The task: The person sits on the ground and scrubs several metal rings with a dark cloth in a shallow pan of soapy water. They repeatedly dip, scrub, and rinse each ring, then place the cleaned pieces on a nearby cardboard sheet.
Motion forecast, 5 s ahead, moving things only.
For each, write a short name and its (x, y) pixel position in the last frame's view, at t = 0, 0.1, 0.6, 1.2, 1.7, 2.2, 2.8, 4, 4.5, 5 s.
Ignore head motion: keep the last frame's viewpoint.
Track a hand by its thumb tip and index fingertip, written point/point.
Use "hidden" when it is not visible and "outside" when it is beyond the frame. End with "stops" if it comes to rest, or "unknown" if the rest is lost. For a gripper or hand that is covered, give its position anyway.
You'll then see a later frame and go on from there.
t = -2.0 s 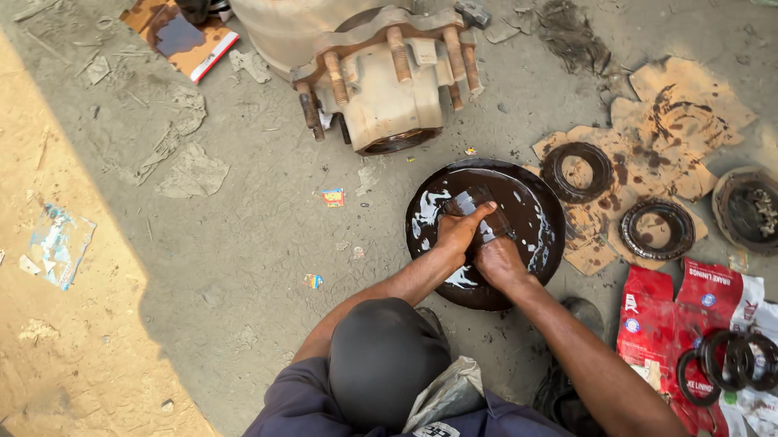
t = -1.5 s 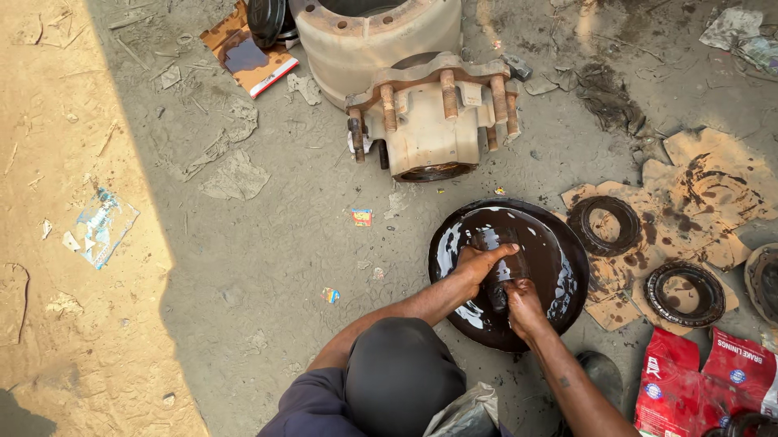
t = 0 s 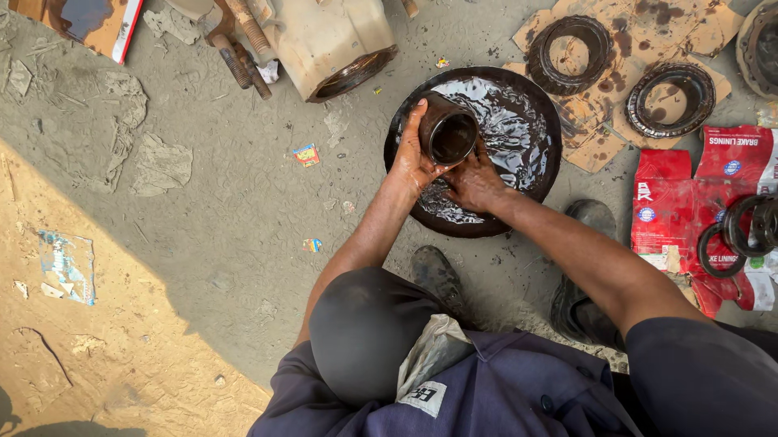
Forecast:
dark cylindrical metal sleeve: (449, 131) (448, 135) (442, 132) (462, 138) (463, 145) (443, 122) (454, 141) (459, 157) (466, 162) (465, 146)
dark wet cloth: (459, 177) (468, 169) (496, 162) (477, 164) (483, 172) (476, 162) (502, 148) (482, 150) (488, 148) (481, 164)
left hand: (421, 103)/(444, 115) (421, 103)/(446, 116) (430, 110)/(447, 121) (468, 128)/(466, 129) (467, 135)/(466, 130) (461, 155)/(421, 103) (451, 171)/(447, 113) (456, 187)/(458, 126) (459, 194)/(459, 128) (449, 168)/(472, 119)
right hand: (445, 191)/(441, 158) (450, 188)/(446, 159) (513, 146)/(511, 146) (475, 173)/(462, 161) (478, 177)/(474, 174) (483, 172)/(494, 148) (504, 140)/(515, 131) (477, 169)/(473, 141) (500, 163)/(478, 140) (477, 167)/(480, 161)

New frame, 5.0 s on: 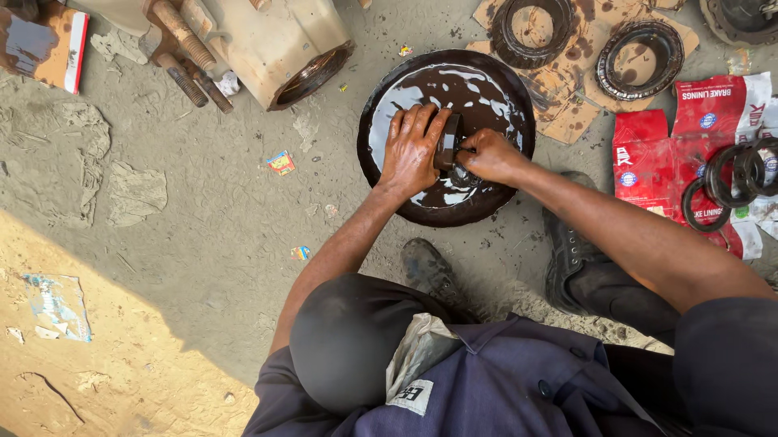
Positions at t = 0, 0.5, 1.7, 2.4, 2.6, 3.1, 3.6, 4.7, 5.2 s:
dark cylindrical metal sleeve: (442, 138) (442, 147) (423, 121) (416, 120) (420, 125) (427, 134) (427, 144) (420, 134) (419, 139)
dark wet cloth: (464, 153) (457, 158) (469, 129) (447, 147) (466, 145) (442, 134) hidden (463, 134) (465, 127)
left hand: (430, 162)/(445, 110) (434, 173)/(450, 119) (420, 153)/(407, 93) (428, 153)/(395, 97) (427, 156)/(398, 99) (428, 162)/(419, 101) (427, 178)/(428, 112) (426, 168)/(403, 108) (422, 134)/(413, 124)
right hand: (460, 157)/(463, 150) (449, 168)/(450, 169) (485, 133)/(491, 116) (450, 178)/(437, 142) (466, 144)/(461, 127) (443, 139)/(438, 122) (443, 157)/(438, 158) (481, 140)/(486, 122) (452, 173)/(446, 142)

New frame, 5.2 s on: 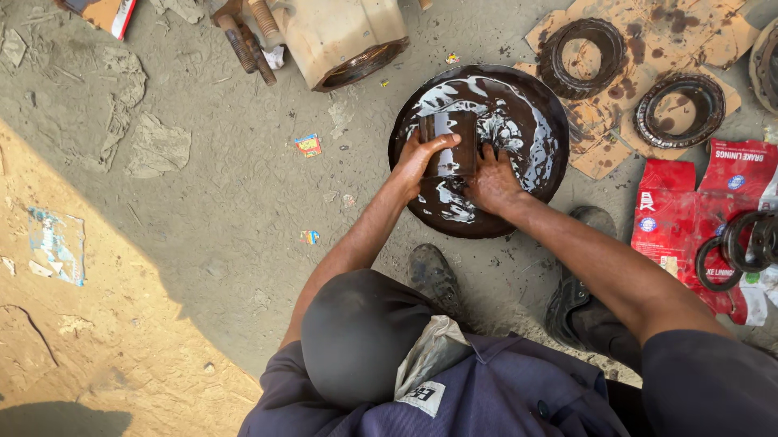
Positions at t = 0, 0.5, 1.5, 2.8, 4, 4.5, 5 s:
dark cylindrical metal sleeve: (449, 144) (443, 150) (436, 127) (496, 149) hidden outside outside
dark wet cloth: (492, 141) (485, 176) (459, 191) (473, 203) (475, 213) (475, 208) (465, 193)
small black metal ring: (768, 239) (768, 239) (768, 239) (768, 239) (768, 239) (768, 239) outside
left hand: (455, 139)/(443, 129) (428, 128)/(455, 140) (446, 125)/(427, 124) (443, 145)/(436, 163) (461, 203)/(442, 194) (457, 212)/(456, 176) (437, 205)/(464, 181)
right hand: (472, 184)/(470, 152) (501, 146)/(499, 150) (477, 190)/(468, 172) (488, 150)/(498, 155) unknown

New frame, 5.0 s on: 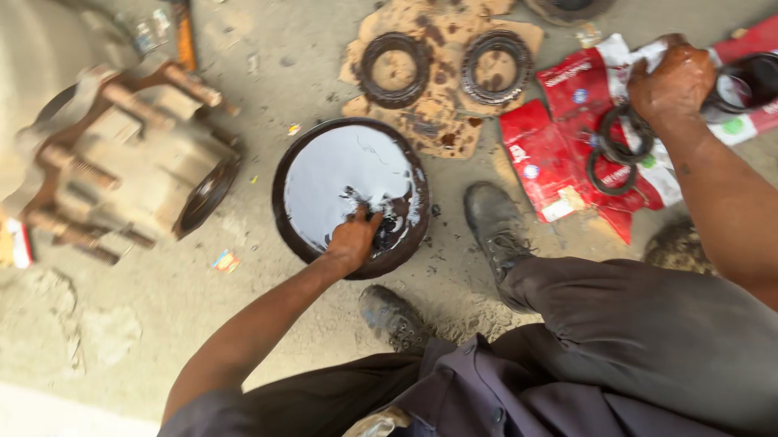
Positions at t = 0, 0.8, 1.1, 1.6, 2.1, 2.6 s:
dark wet cloth: (374, 225) (357, 214) (365, 215) (351, 210) (354, 206) (358, 202)
tapered roller bearing ring: (495, 67) (495, 67) (495, 67) (491, 76) (500, 78) (452, 86)
small black metal ring: (656, 75) (657, 123) stops
left hand: (363, 243)/(377, 210) (344, 239)/(369, 211) (354, 233)/(367, 200) (343, 226)/(366, 201) (341, 218)/(358, 192) (359, 211)/(355, 186)
right hand: (642, 71)/(661, 58) (535, 40)/(531, 46) (514, 56)/(508, 58) (460, 115)/(468, 81) (482, 114)/(494, 100) (451, 59)/(455, 74)

